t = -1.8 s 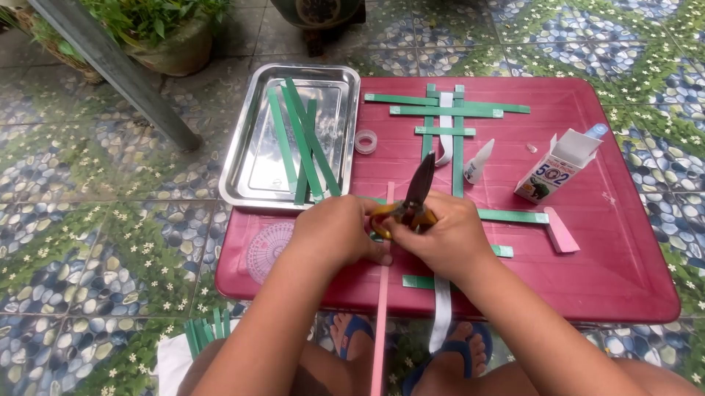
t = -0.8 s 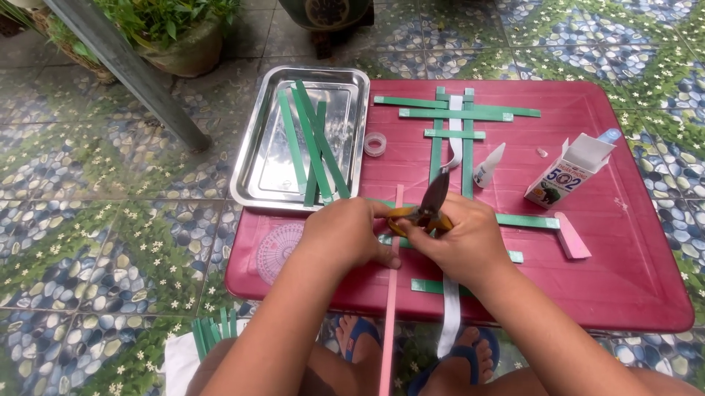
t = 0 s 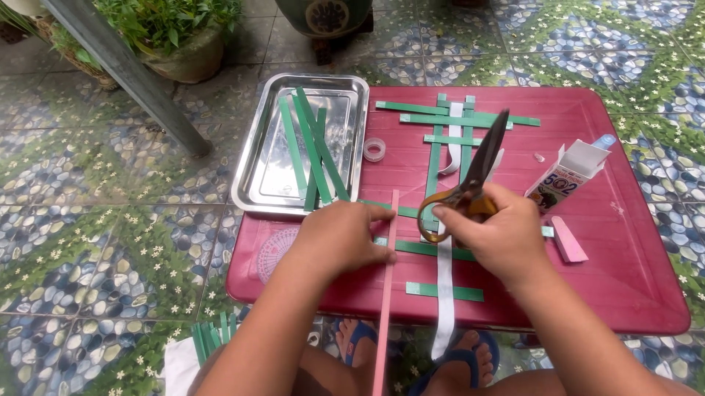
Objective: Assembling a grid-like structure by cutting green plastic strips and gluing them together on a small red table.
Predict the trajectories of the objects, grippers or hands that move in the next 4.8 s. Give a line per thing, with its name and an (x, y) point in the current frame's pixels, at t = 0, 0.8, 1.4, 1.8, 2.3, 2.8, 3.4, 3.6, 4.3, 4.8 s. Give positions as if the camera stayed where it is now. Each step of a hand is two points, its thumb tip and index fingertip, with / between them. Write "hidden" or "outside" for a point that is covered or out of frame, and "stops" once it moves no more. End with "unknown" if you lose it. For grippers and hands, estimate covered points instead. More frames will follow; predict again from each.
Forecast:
gold-handled scissors: (465, 196) outside (628, 216) (644, 214) stops
long pink strip: (387, 294) (390, 292) (393, 293) (392, 292) (394, 292) (397, 292) (397, 293) (409, 293) stops
left hand: (391, 255)/(393, 216) (369, 247)/(382, 239) (376, 249)/(384, 246) (377, 249)/(383, 244) (383, 250)/(384, 242) (385, 252)/(386, 245) (388, 252)/(387, 245) (393, 257)/(390, 249) (395, 252)/(391, 246) (396, 231)/(393, 211)
right hand: (441, 211)/(455, 211) (678, 209)/(694, 213) (598, 228)/(622, 212) (577, 250)/(575, 261) (506, 274)/(502, 256) (506, 271)/(501, 256) (501, 272)/(499, 255) (495, 261)/(498, 245) stops

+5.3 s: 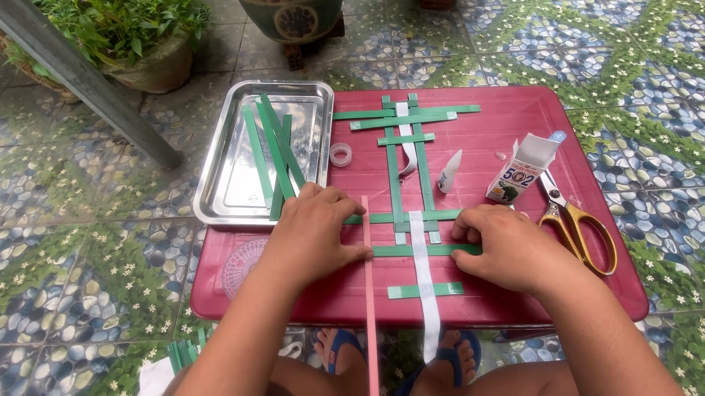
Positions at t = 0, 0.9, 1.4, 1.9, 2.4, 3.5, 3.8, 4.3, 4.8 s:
left hand: (368, 254)/(360, 215) (371, 257)/(364, 225) (371, 258)/(364, 233) (370, 258)/(366, 234) (371, 259)/(366, 233) (373, 256)/(365, 233) (374, 256)/(364, 233) (356, 220)/(359, 190) (362, 214)/(361, 195)
right hand: (457, 258)/(462, 244) (458, 257)/(463, 244) (458, 257)/(462, 244) (458, 257)/(462, 244) (457, 257)/(463, 243) (400, 273)/(378, 254) (404, 277)/(377, 252) (406, 279)/(385, 258) (400, 280)/(376, 254)

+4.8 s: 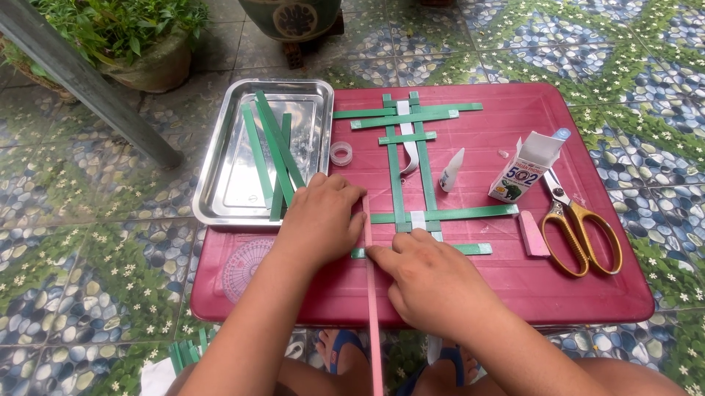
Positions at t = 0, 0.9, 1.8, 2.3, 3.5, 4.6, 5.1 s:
small white glue bottle: (449, 176) (449, 176) (449, 176) (449, 176) (449, 176) (449, 176) (475, 178)
white conical glue cap: (459, 156) (459, 156) (459, 156) (459, 156) (459, 156) (459, 156) (475, 158)
left hand: (362, 213)/(361, 194) (369, 235)/(367, 224) (352, 207)/(362, 193) (361, 246)/(367, 202) (370, 247)/(366, 206) (364, 253)/(364, 199) (364, 255)/(366, 199)
right hand: (402, 280)/(376, 254) (445, 254)/(441, 236) (398, 284)/(376, 258) (399, 284)/(376, 256) (393, 286)/(374, 254) (453, 189)/(484, 152) (462, 184)/(453, 177)

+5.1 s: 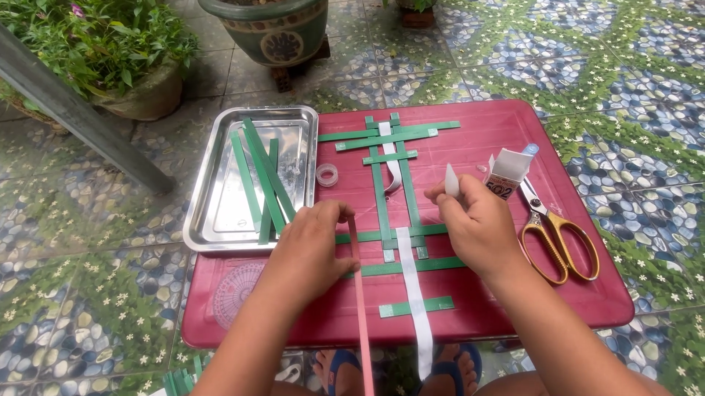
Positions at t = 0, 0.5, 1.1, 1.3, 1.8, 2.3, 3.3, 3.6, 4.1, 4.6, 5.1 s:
small white glue bottle: (453, 192) (463, 212) (458, 202) (459, 195) (456, 194) (453, 193) (455, 192) (451, 197) (458, 197) (437, 205) (428, 215)
white conical glue cap: (451, 174) (465, 182) (456, 180) (457, 172) (453, 171) (449, 169) (458, 168) (434, 184) (366, 195) stops
right hand: (441, 198)/(433, 193) (464, 187)/(439, 199) (453, 183)/(433, 198) (452, 174)/(435, 188) (457, 174)/(435, 184) (449, 177)/(434, 176) (452, 177)/(435, 176) (446, 180)/(431, 196) (455, 198)/(435, 199) (429, 215)/(417, 182) (427, 232)/(408, 193)

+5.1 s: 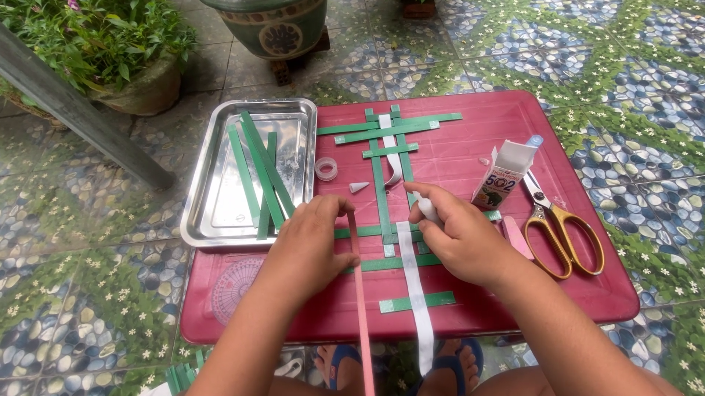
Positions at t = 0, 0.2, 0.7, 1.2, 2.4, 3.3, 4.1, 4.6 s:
small white glue bottle: (428, 210) (424, 213) (411, 225) (405, 210) (396, 222) stops
long pink strip: (359, 303) (359, 303) (361, 303) (360, 293) (362, 286) stops
right hand: (428, 227)/(408, 187) (429, 225)/(401, 187) (409, 240)/(400, 209) (408, 220)/(404, 207) (400, 226)/(395, 218) stops

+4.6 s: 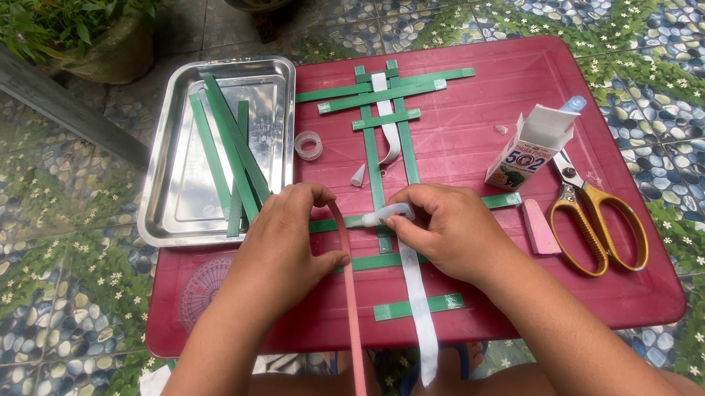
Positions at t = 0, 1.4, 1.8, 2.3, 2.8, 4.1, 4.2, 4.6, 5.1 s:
small white glue bottle: (389, 215) (387, 212) (398, 192) (432, 172) (464, 164) (477, 163) (477, 162) (475, 162) (471, 163)
long pink strip: (350, 295) (351, 295) (350, 297) (349, 310) stops
right hand: (393, 219)/(386, 208) (391, 217)/(384, 207) (404, 201)/(397, 187) (442, 185)/(424, 169) (466, 173)/(456, 165) (478, 171)/(471, 162) (479, 170)/(471, 162) (478, 169)/(471, 162) (472, 171)/(467, 164)

